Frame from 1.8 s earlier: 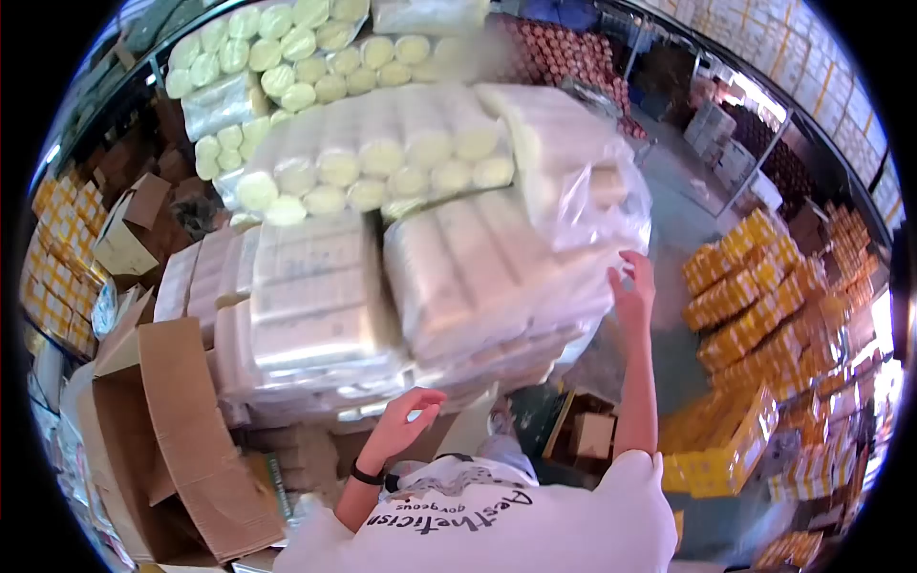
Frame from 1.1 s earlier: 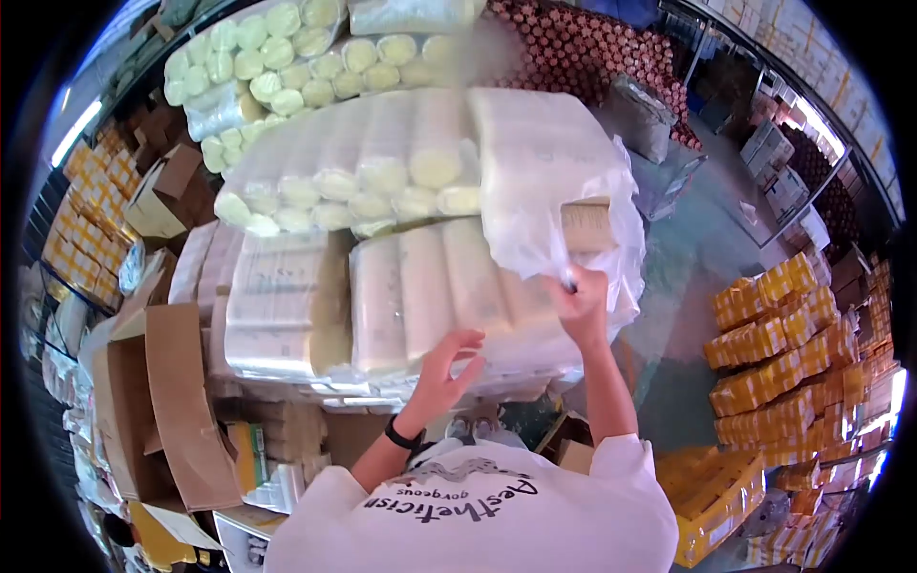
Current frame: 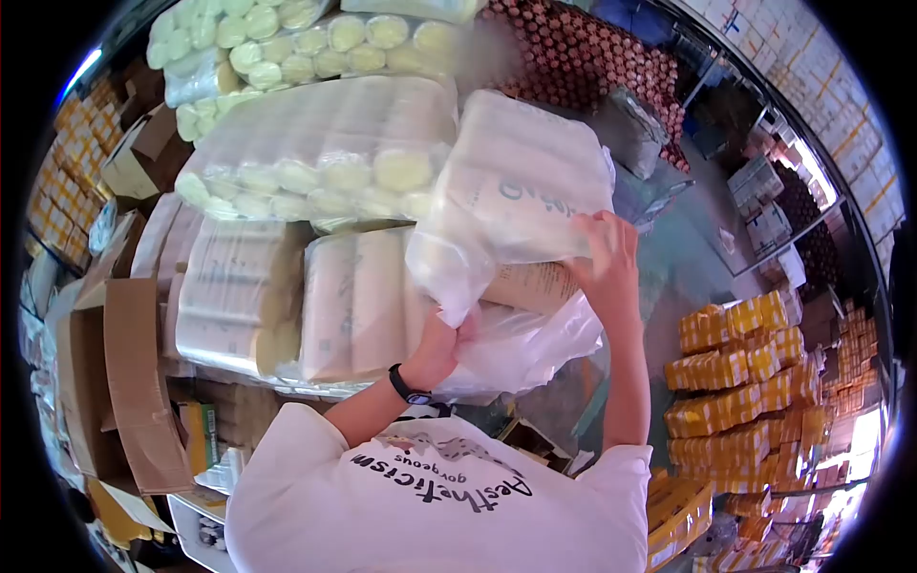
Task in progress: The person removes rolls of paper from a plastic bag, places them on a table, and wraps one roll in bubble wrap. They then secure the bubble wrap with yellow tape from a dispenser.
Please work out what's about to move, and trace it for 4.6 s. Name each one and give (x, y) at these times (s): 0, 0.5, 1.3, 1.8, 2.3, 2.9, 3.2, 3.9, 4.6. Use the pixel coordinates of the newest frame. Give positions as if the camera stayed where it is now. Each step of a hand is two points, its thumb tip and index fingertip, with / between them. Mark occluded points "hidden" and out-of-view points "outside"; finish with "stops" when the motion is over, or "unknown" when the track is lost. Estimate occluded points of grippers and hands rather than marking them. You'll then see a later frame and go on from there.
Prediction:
translucent plastic bag of rolls: (516, 222) (499, 249) (438, 262) (443, 268) (460, 269) (460, 269) (460, 269) (460, 269) hidden
tan paper roll with green print: (523, 212) (498, 247) (388, 279) (372, 299) (335, 298) (315, 348) (255, 416) (115, 407) hidden
tan paper roll with green print: (530, 284) (504, 314) (342, 317) (354, 342) (368, 369) (341, 296) (334, 273) (199, 447) (194, 540)
left hand: (466, 296)/(466, 315) (431, 355)/(432, 346) (276, 277)/(255, 257) (396, 346)/(404, 279) (292, 291)/(318, 260) (256, 377)/(299, 359) (191, 466)/(258, 443) (134, 493)/(152, 430) outside
right hand: (577, 249)/(586, 229) (577, 246)/(595, 263) (456, 298)/(462, 293) (600, 310)/(604, 300) (443, 436)/(433, 407) (366, 361)/(380, 323) (335, 325)/(368, 255) (260, 536)/(222, 484) (204, 534)/(185, 533)

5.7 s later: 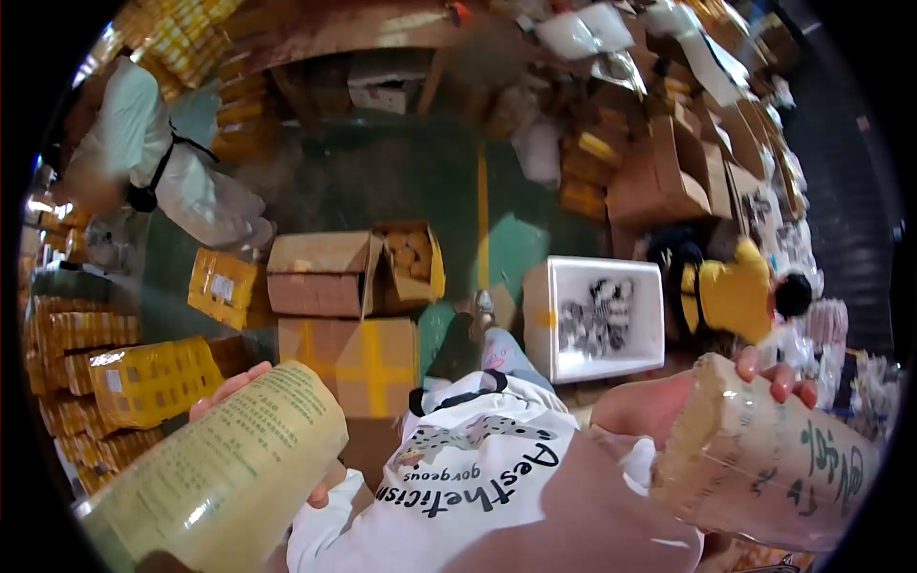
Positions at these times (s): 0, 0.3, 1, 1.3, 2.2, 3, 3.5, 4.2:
tan paper roll with green print: (222, 473) (392, 138) outside outside outside (506, 15) hidden hidden
tan paper roll with green print: (767, 458) (745, 228) (598, 28) (561, 28) (523, 17) (524, 21) hidden hidden
left hand: (317, 535)/(224, 397) (450, 223)/(427, 130) outside outside outside/(500, 0) (516, 24)/(509, 13) (610, 117)/(616, 123) (614, 356)/(611, 359)
right hand: (749, 518)/(821, 387) (723, 202)/(729, 152) (582, 26)/(581, 24) (563, 15)/(569, 20) (506, 8)/(521, 3) (524, 49)/(529, 52) (536, 148)/(537, 156) (506, 308)/(500, 318)

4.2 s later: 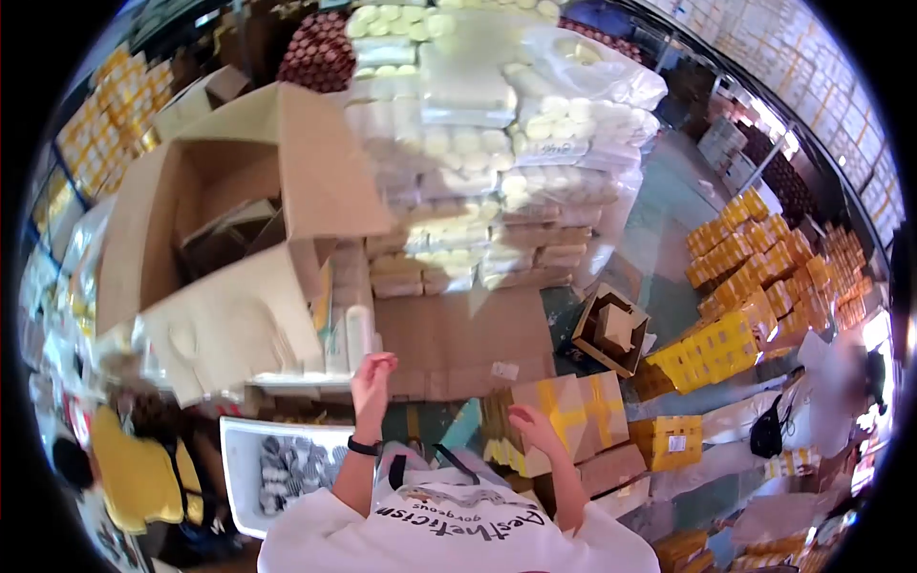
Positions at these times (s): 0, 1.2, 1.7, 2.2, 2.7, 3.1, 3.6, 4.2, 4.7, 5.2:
translucent plastic bag of rolls: (590, 69) (627, 34) (621, 30) (605, 35) (606, 52) (609, 67) (654, 146) (674, 234) outside outside
left hand: (385, 363)/(391, 358) (599, 79)/(588, 75) (525, 28)/(518, 26) (537, 52)/(535, 52) (520, 44)/(513, 44) (521, 49)/(513, 47) (634, 167)/(637, 169) (647, 350)/(648, 359) outside outside
right hand: (511, 419)/(511, 409) (660, 124)/(657, 123) (655, 116)/(634, 112) (642, 91)/(627, 99) (651, 110)/(638, 114) (656, 135)/(641, 138) (672, 233)/(664, 240) (672, 318)/(668, 325) outside unknown

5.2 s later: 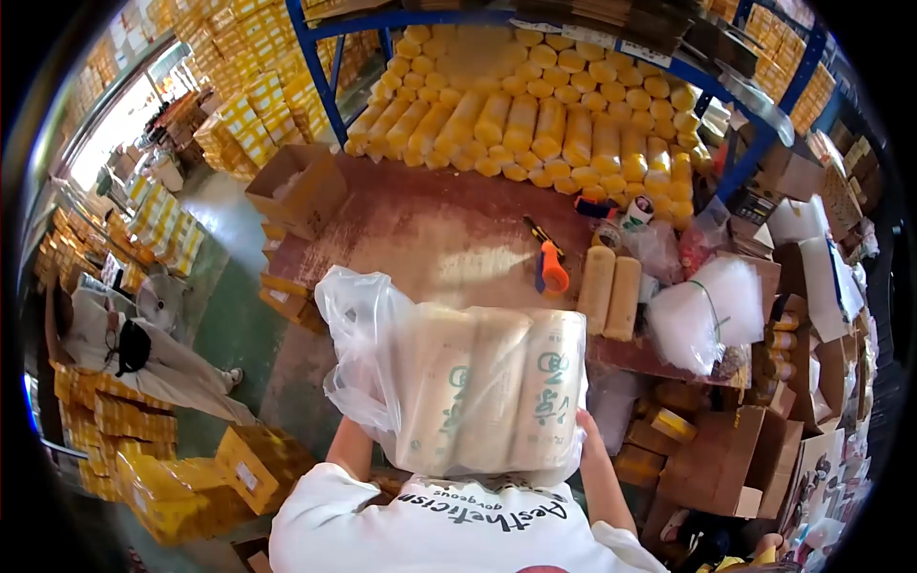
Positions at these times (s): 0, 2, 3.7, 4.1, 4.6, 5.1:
translucent plastic bag of rolls: (466, 384) (360, 212) stops
yellow and black utility knife: (542, 235) (542, 235) (542, 235) (542, 235) (542, 235) (551, 260)
left hand: (389, 355)/(388, 350) (347, 249)/(359, 253) (438, 499)/(435, 497) (506, 301)/(515, 298) (540, 295)/(548, 295) (524, 309)/(538, 310)
right hand: (575, 413)/(556, 405) (402, 248)/(401, 249) (592, 364)/(586, 364) (607, 327)/(600, 327) (575, 324)/(568, 324) (571, 280)/(575, 269)

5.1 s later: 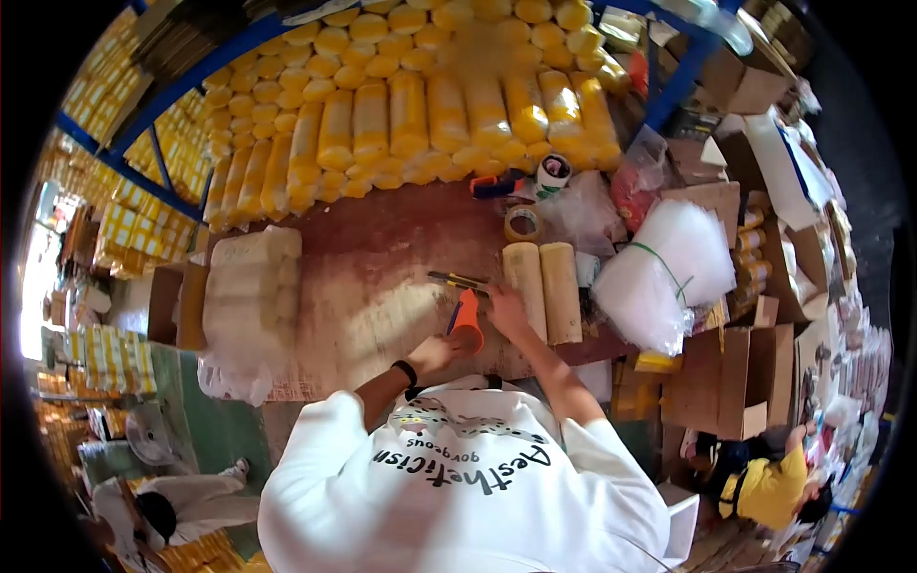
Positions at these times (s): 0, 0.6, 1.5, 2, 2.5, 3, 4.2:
orange tape dispenser: (464, 324) (426, 336) (440, 327) (440, 326) (437, 328) (489, 279) (483, 290)
yellow and black utility knife: (461, 281) (494, 254) (672, 236) (620, 210) (617, 193) (617, 193) hidden
bubble wrap bundle with green tie: (662, 274) (662, 274) (662, 274) (662, 274) (662, 274) (665, 275) (384, 293)
left hand: (450, 360)/(465, 354) (419, 370)/(426, 366) (457, 359)/(461, 351) (458, 358)/(464, 346) (440, 336)/(426, 321) (524, 291)/(525, 273) (298, 322)/(291, 312)
right hand: (491, 305)/(492, 290) (501, 254)/(495, 269) (680, 242)/(671, 229) (622, 215)/(620, 205) (637, 221)/(629, 210) (660, 329)/(678, 294) (377, 356)/(382, 319)

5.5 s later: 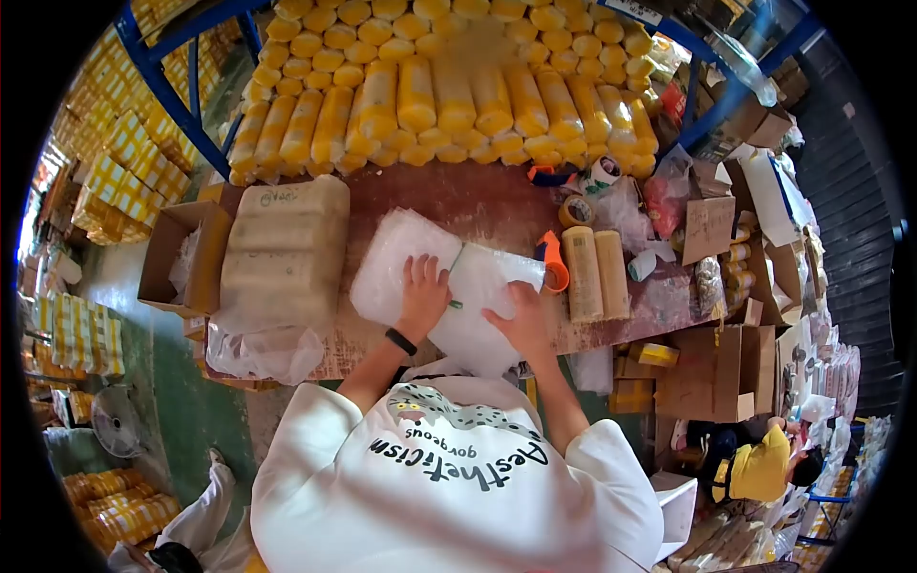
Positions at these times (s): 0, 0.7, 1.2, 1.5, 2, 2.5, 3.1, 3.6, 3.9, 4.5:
bubble wrap bundle with green tie: (447, 286) (446, 288) (439, 293) (445, 295) (455, 255) (483, 243) (479, 282) (506, 222) (718, 214) (699, 293)
bubble wrap sheet: hidden hidden (486, 313) (494, 310) (504, 310) (528, 278) (610, 246) (727, 324) (742, 384) (765, 377)
left hand: (446, 288)/(442, 275) (446, 281)/(439, 273) (436, 256)/(440, 245) (424, 250)/(432, 237) (401, 245)/(404, 234) (444, 270)/(448, 253) (425, 318)/(426, 309) (450, 256)/(457, 254) (642, 229)/(646, 233) (665, 298)/(680, 287)
right hand: (491, 310)/(506, 297) (498, 319)/(515, 301) (496, 317)/(498, 306) (513, 326)/(516, 323) (543, 348)/(554, 330) (537, 296)/(544, 280) (669, 289)/(665, 284) (732, 379)/(735, 369) (747, 432)/(752, 422) (758, 423)/(762, 412)

